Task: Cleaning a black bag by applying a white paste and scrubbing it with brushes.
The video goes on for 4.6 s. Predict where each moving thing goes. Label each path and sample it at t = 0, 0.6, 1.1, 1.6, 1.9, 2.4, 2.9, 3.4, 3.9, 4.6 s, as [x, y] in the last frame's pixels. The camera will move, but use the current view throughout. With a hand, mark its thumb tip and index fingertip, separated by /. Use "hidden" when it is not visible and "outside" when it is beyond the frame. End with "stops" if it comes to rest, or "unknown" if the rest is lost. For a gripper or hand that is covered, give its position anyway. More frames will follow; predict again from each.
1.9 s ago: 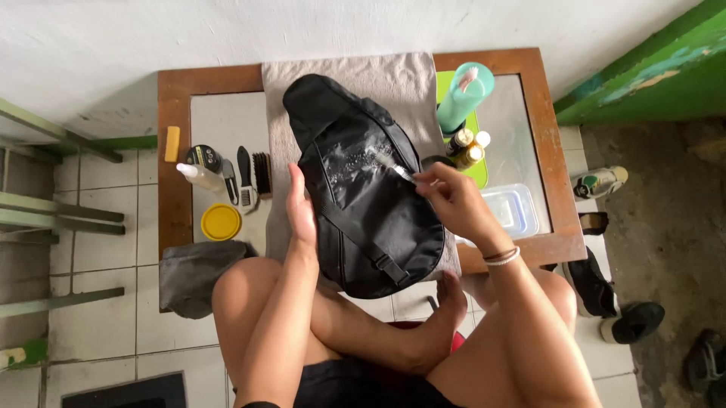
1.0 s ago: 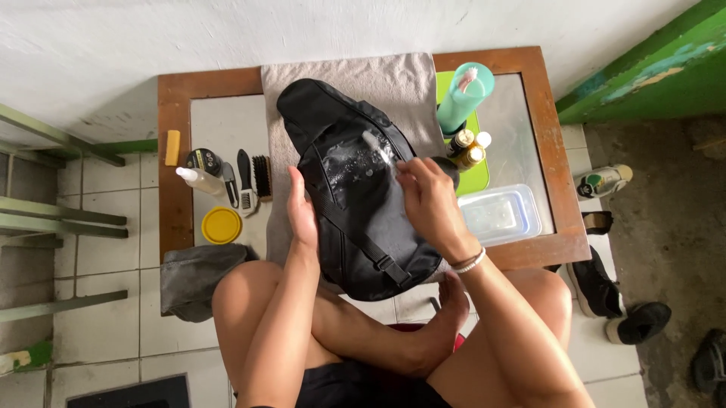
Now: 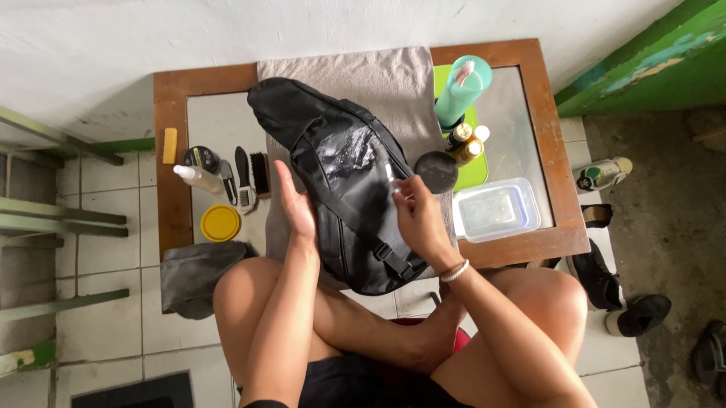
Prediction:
white toothbrush: [396, 187] [398, 189] [398, 185] [361, 210] [360, 204] [371, 191] [426, 175] [428, 176] [405, 185] [398, 199]
left hand: [263, 167]/[307, 150] [265, 186]/[280, 165] [262, 215]/[281, 193] [252, 230]/[273, 210] [251, 233]/[273, 214] [254, 229]/[277, 213] [274, 174]/[298, 166] [279, 165]/[301, 163] [334, 209]/[295, 180] [327, 220]/[319, 188]
right hand: [395, 196]/[397, 186] [399, 195]/[399, 188] [404, 195]/[401, 190] [372, 221]/[365, 215] [371, 217]/[366, 214] [388, 204]/[378, 201] [432, 185]/[426, 173] [421, 185]/[427, 175] [413, 192]/[414, 190] [402, 202]/[405, 204]

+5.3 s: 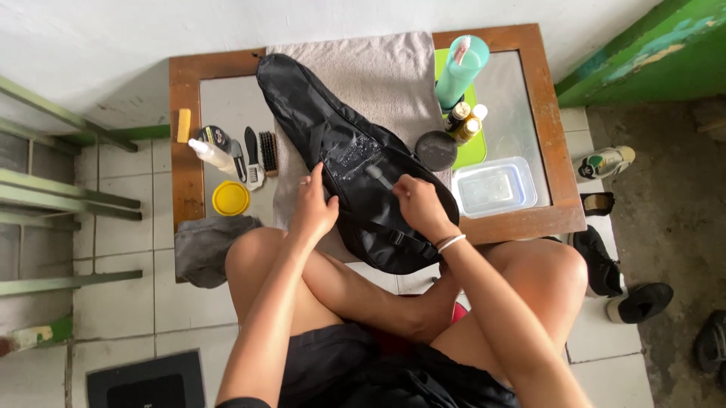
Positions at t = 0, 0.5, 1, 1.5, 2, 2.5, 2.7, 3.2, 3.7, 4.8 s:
white toothbrush: [391, 187] [374, 200] [362, 206] [357, 195] [384, 174] [368, 171] [368, 170] [511, 80] [478, 52] [391, 169]
left hand: [334, 201]/[318, 166] [330, 192]/[324, 172] [328, 193]/[321, 175] [328, 191]/[322, 176] [326, 189]/[318, 164] [326, 188]/[320, 165] stops
right hand: [396, 191]/[398, 192] [382, 204]/[380, 206] [369, 210]/[369, 213] [366, 199]/[364, 201] [390, 182]/[388, 184] [373, 174]/[372, 176] [372, 177]/[372, 182] [513, 100]/[524, 100] [504, 59]/[503, 66] [403, 181]/[395, 171]

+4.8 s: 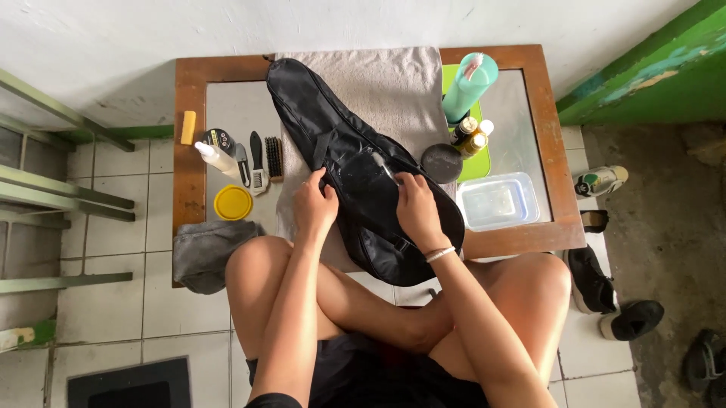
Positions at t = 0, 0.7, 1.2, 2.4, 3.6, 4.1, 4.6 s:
white toothbrush: [392, 177] [386, 168] [380, 169] [363, 185] [362, 198] [389, 189] [401, 193]
left hand: [326, 189]/[324, 172] [327, 189]/[325, 173] [327, 189]/[326, 174] [328, 188]/[322, 170] [342, 212]/[321, 170] stops
right hand: [405, 188]/[396, 178] [393, 178]/[387, 174] [385, 180]/[381, 175] [371, 194]/[367, 188] [371, 207]/[364, 205] [399, 196]/[392, 193] [407, 201]/[403, 199]

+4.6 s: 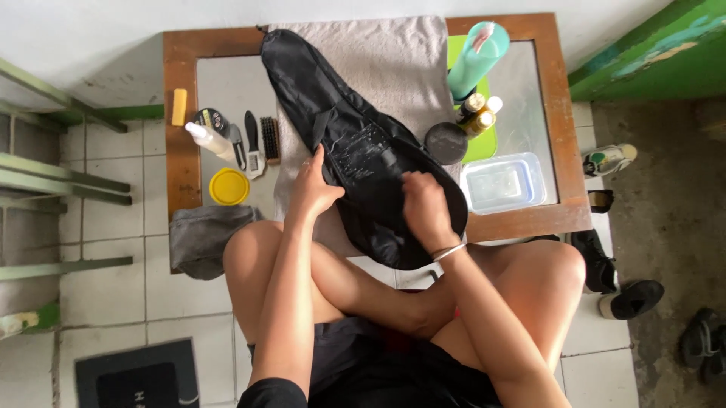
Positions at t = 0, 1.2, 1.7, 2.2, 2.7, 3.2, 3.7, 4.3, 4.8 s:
white toothbrush: [400, 178] [401, 163] [379, 160] [374, 163] [522, 66] [501, 44] [487, 117] [375, 151] [386, 156]
right hand: [407, 186]/[403, 184] [406, 172]/[404, 169] [387, 167]/[381, 161] [383, 169]/[379, 165] [529, 83]/[528, 74] [522, 49]/[512, 46] [503, 114]/[486, 120] [385, 163]/[380, 158] [395, 165]/[387, 162]

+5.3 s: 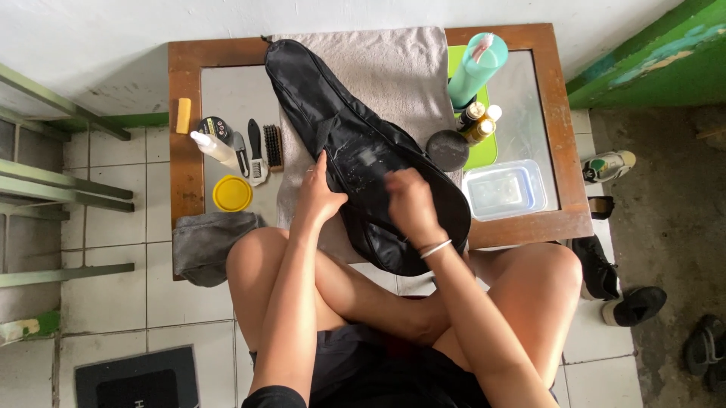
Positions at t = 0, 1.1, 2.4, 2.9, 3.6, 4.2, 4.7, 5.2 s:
white toothbrush: [382, 172] [399, 182] [407, 161] [371, 172] [387, 150] [357, 182] [376, 188] [405, 181]
right hand: [391, 181]/[385, 184] [407, 190]/[402, 194] [415, 174]/[411, 173] [383, 181]/[374, 182] [395, 162]/[390, 159] [368, 195]/[362, 190] [386, 202]/[379, 202] [412, 196]/[407, 193]

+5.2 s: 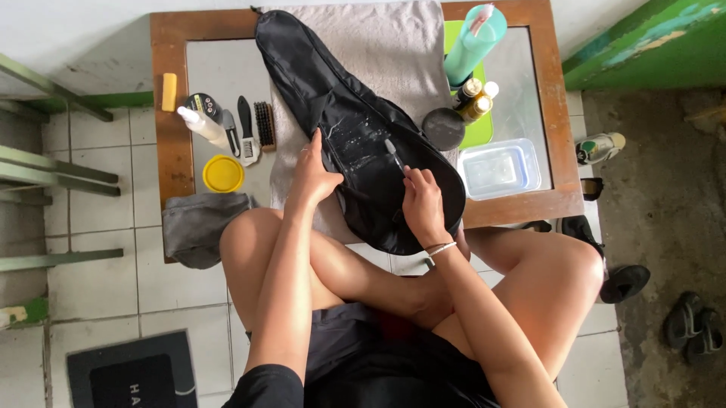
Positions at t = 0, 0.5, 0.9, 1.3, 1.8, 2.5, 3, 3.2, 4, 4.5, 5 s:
white toothbrush: [400, 164] [366, 187] [366, 185] [367, 185] [364, 178] [372, 155] [356, 163] [384, 165] [371, 183] stops
right hand: [407, 180]/[403, 176] [380, 199]/[369, 190] [378, 193]/[373, 192] [377, 196]/[371, 196] [372, 183]/[366, 189] [381, 165]/[376, 173] [366, 175]/[360, 170] [392, 175]/[387, 171] [381, 194]/[377, 189] [377, 199]/[369, 193] [378, 197]/[371, 191]

